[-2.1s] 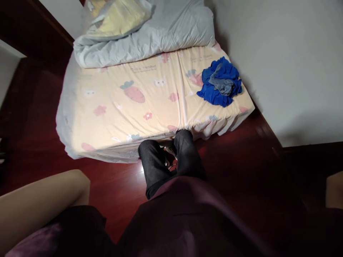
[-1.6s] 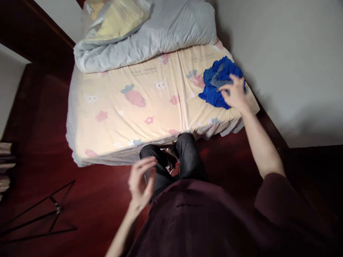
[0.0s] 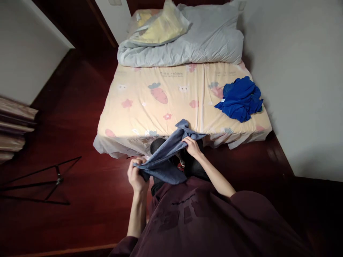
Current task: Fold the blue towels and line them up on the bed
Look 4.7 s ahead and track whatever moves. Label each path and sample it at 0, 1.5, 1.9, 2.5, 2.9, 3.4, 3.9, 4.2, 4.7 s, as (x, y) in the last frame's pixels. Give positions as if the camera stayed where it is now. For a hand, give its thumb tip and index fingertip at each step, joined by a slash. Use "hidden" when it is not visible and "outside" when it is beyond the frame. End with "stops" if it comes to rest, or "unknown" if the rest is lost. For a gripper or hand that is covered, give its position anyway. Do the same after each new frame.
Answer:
grey-blue towel with white lettering: (167, 155) (169, 122) (170, 122) (152, 96) (148, 64) (169, 106) (169, 112) stops
left hand: (140, 163)/(139, 167) (76, 106)/(70, 110) unknown
right hand: (187, 146)/(180, 143) (254, 99)/(252, 98) (241, 100)/(242, 98) (225, 65)/(231, 63) (227, 60)/(226, 55) (207, 118)/(205, 117) (208, 126)/(206, 126) (190, 114)/(188, 109) (157, 117)/(157, 111)

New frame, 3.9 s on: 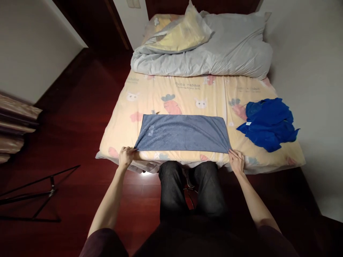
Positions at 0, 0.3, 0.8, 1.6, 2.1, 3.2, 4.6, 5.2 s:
left hand: (134, 151)/(138, 149) (148, 137)/(149, 129) (162, 136)/(158, 129) (159, 137)/(156, 130) (142, 127)/(142, 123) (154, 122)/(151, 117) stops
right hand: (230, 155)/(226, 154) (210, 140)/(208, 133) (169, 138)/(170, 130) (215, 137)/(218, 130) (215, 137)/(218, 130) (220, 130)/(219, 127) (219, 120)/(220, 115) (225, 133)/(225, 127)

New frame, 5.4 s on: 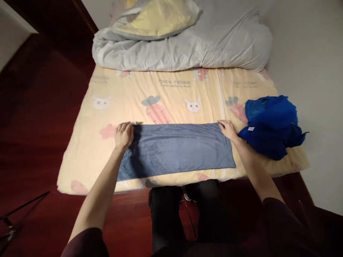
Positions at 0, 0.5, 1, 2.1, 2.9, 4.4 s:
grey-blue towel with white lettering: (176, 148) (176, 148) (176, 148) (176, 148) (171, 146) (182, 191)
left hand: (134, 128)/(136, 124) (152, 124)/(153, 125) (137, 130)/(133, 122) (187, 175)/(185, 163) (182, 176)/(181, 172) (160, 234)/(169, 225)
right hand: (219, 126)/(216, 123) (212, 120)/(212, 123) (216, 131)/(216, 123) (170, 130)/(166, 122) (171, 124)/(173, 121) (174, 100)/(186, 94)

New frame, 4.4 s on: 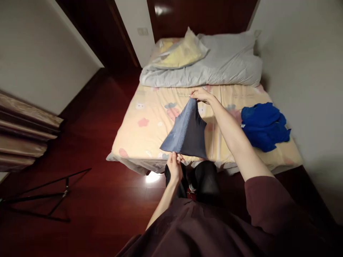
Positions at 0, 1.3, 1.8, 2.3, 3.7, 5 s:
grey-blue towel with white lettering: (185, 131) (233, 170) (215, 166) (198, 124) (194, 137) (192, 139)
left hand: (174, 150)/(178, 156) (161, 111)/(147, 106) (163, 133)/(154, 127) (169, 103)/(163, 100) (175, 151)/(171, 149) (181, 119)/(180, 119)
right hand: (185, 98)/(191, 95) (292, 121)/(290, 107) unknown

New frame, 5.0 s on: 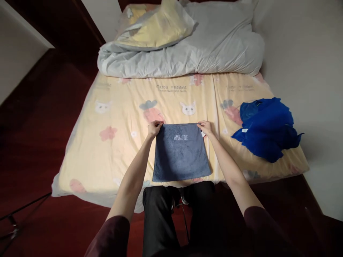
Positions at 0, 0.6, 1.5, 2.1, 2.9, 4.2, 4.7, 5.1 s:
left hand: (163, 124)/(162, 123) (159, 126)/(160, 125) (174, 136)/(173, 127) (168, 149)/(164, 139) (153, 177)/(151, 168) (155, 184)/(161, 175) (155, 179)/(162, 172) (154, 176)/(160, 169)
right hand: (194, 124)/(197, 124) (197, 124)/(196, 122) (185, 137)/(186, 127) (191, 142)/(194, 133) (207, 174)/(207, 166) (207, 181)/(202, 175) (208, 176)/(200, 169) (207, 174)/(200, 168)

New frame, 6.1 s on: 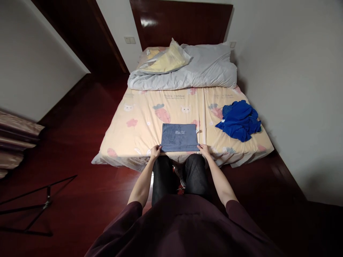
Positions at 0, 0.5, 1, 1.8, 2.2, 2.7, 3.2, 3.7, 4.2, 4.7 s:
left hand: (162, 146)/(161, 148) (160, 148)/(161, 149) (161, 149)/(161, 149) (165, 154)/(168, 146) (164, 151)/(169, 147) (162, 156)/(166, 150) (161, 152)/(161, 149) stops
right hand: (196, 145)/(199, 148) (196, 146)/(200, 150) (196, 147)/(199, 150) (192, 152)/(189, 146) (196, 151)/(192, 146) (198, 153)/(195, 149) (198, 151)/(197, 147) (199, 148)/(201, 145) (198, 148)/(199, 147) (198, 148)/(197, 148)

